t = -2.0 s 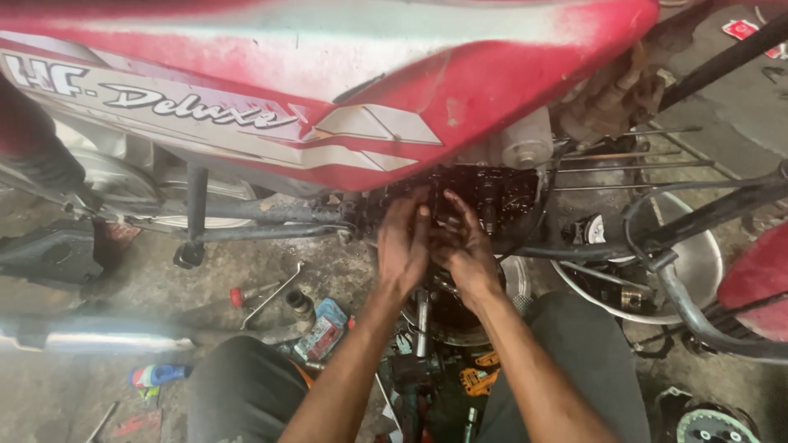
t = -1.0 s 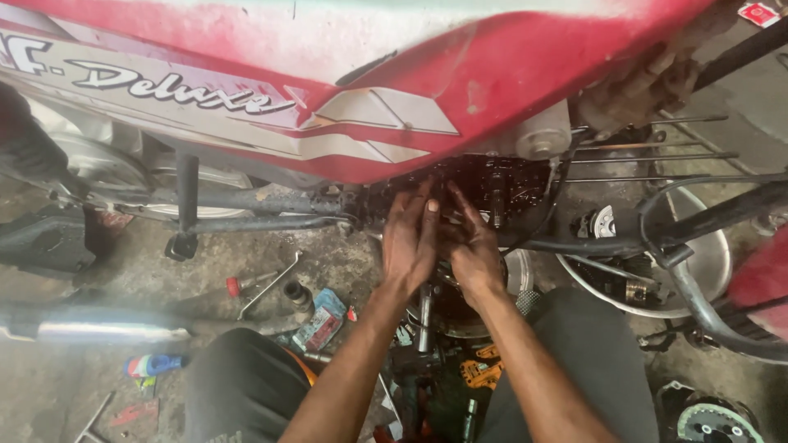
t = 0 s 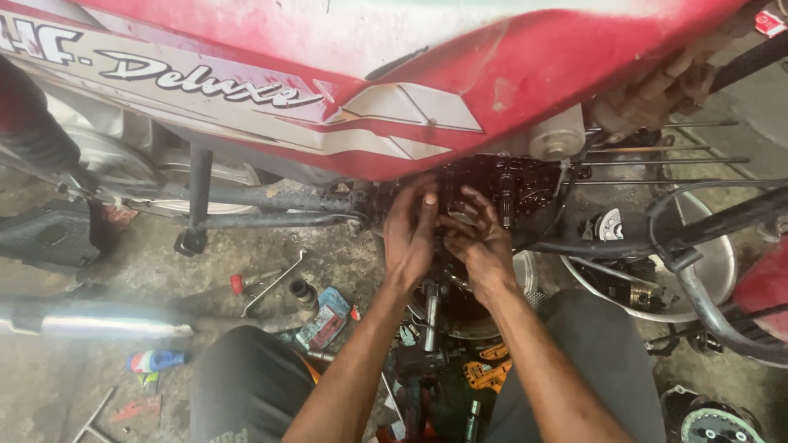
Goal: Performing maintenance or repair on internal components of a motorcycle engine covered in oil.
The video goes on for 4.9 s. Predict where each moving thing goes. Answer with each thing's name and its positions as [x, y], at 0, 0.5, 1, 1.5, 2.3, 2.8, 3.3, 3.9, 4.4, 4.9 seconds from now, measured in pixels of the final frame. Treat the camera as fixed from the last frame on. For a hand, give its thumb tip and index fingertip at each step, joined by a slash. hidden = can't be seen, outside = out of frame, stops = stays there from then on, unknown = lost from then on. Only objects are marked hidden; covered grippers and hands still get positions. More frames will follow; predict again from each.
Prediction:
small metal washer: hidden [429, 205] [400, 265] outside hidden hidden hidden hidden hidden hidden
left hand: [433, 197]/[432, 182] [414, 197]/[418, 189] [383, 260]/[376, 260] [385, 306]/[385, 294] [422, 310]/[416, 294] [480, 239]/[461, 237] [451, 219]/[462, 213] [452, 202]/[476, 215] [443, 201]/[445, 208] [412, 190]/[420, 197]
right hand: [451, 240]/[463, 192] [434, 209]/[436, 202] [446, 278]/[443, 269] outside/[755, 439] [752, 432]/[754, 429] [570, 272]/[556, 255] [525, 228]/[508, 223] [534, 222]/[509, 217] [517, 226]/[502, 216] [507, 211]/[477, 214]

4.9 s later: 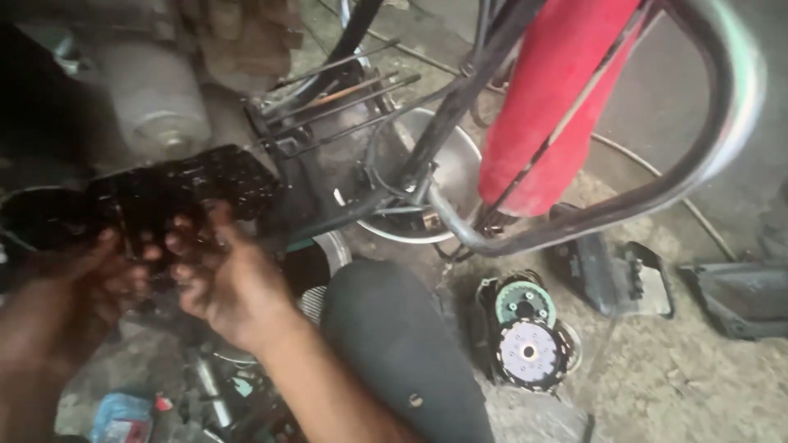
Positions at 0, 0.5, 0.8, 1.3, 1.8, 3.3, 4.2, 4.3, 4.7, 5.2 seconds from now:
left hand: [107, 238]/[128, 239] [112, 248]/[129, 247] [104, 250]/[135, 263] [121, 244]/[133, 243] [159, 240]/[171, 238] [181, 241]/[172, 253] [268, 232]/[236, 229] [269, 232]/[248, 233] [256, 252]/[288, 239] [258, 281]/[243, 242]
right hand: [219, 211]/[182, 233] [239, 209]/[195, 224] [220, 222]/[202, 230] [209, 218]/[201, 223] [241, 210]/[242, 217] [262, 213]/[246, 231] [321, 207]/[345, 192] [333, 204]/[356, 187] [303, 217]/[306, 195] [271, 232]/[255, 255]

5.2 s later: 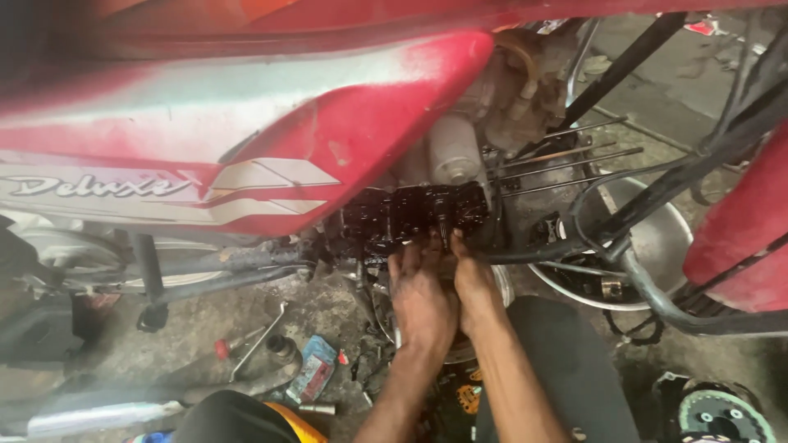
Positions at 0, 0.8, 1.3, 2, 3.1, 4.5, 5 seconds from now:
left hand: [442, 271]/[440, 238] [362, 339]/[368, 307] [370, 360]/[373, 327] [383, 242]/[377, 220] [399, 232]/[385, 228] [380, 233]/[397, 228] [391, 235]/[396, 231]
right hand: [458, 237]/[436, 252] [447, 222]/[426, 221] [452, 223]/[427, 226] [442, 222]/[425, 230] [431, 237]/[460, 223] [438, 233]/[438, 239] [447, 231]/[438, 236]

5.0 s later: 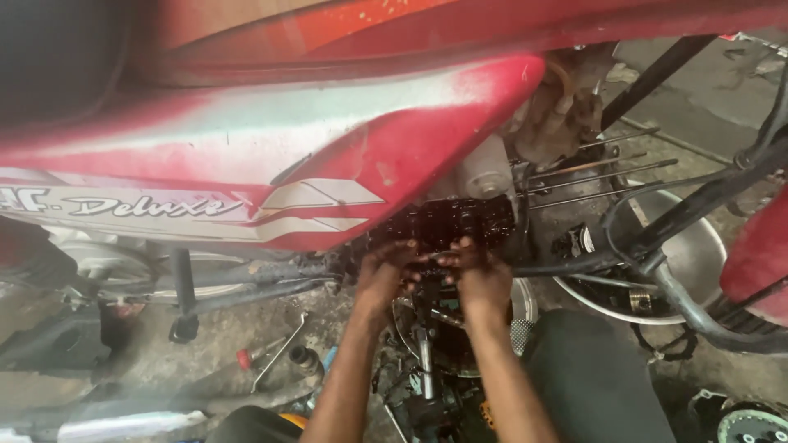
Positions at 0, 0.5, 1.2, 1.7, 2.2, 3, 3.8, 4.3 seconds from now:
right hand: [466, 241]/[456, 246] [462, 240]/[454, 243] [457, 248]/[466, 240] [468, 242]/[458, 241] [476, 239]/[457, 234] [457, 243]/[467, 234] [476, 242]/[460, 238] [484, 240]/[487, 232]

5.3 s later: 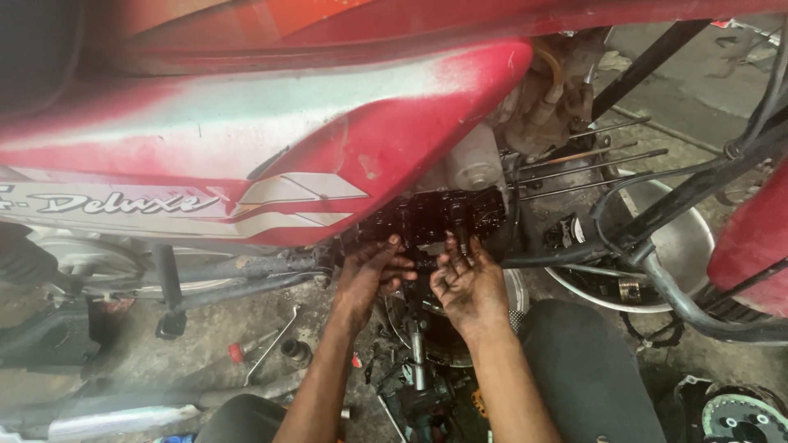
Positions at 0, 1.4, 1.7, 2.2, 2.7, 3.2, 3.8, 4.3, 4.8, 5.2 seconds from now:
left hand: [394, 240]/[401, 250] [472, 242]/[455, 236] [467, 243]/[454, 236] [479, 234]/[464, 240] [454, 238]/[481, 238] [475, 230]/[462, 242] [467, 224]/[462, 230] [452, 226]/[471, 233] [472, 228]/[465, 230] [459, 233]/[477, 231]
right hand: [474, 241]/[457, 239] [496, 235]/[499, 221] [482, 252]/[473, 225] [504, 255]/[487, 233] [553, 312]/[546, 294] [553, 315]/[544, 293] [510, 245]/[494, 221] [499, 250]/[481, 223] [503, 247]/[491, 228] [514, 252]/[495, 228]

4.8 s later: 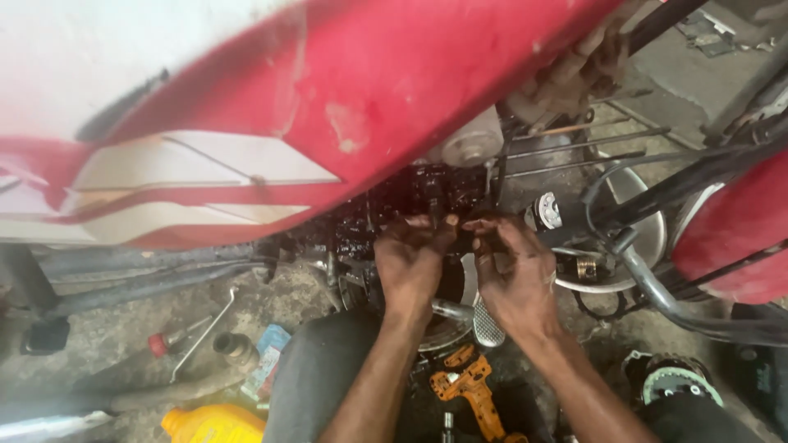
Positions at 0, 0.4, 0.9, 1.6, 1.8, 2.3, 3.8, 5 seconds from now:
left hand: [450, 219]/[440, 220] [433, 223]/[454, 221] [427, 220]/[449, 220] [424, 218]/[442, 233] [423, 217]/[439, 228] [435, 215]/[437, 220] [434, 221]/[424, 204] [424, 213]/[417, 190]
right hand: [485, 242]/[473, 219] [496, 248]/[476, 219] [484, 244]/[470, 215] [467, 256]/[453, 232] [451, 256]/[449, 237] [449, 243]/[450, 231] [437, 238]/[451, 212] [435, 253]/[440, 186]

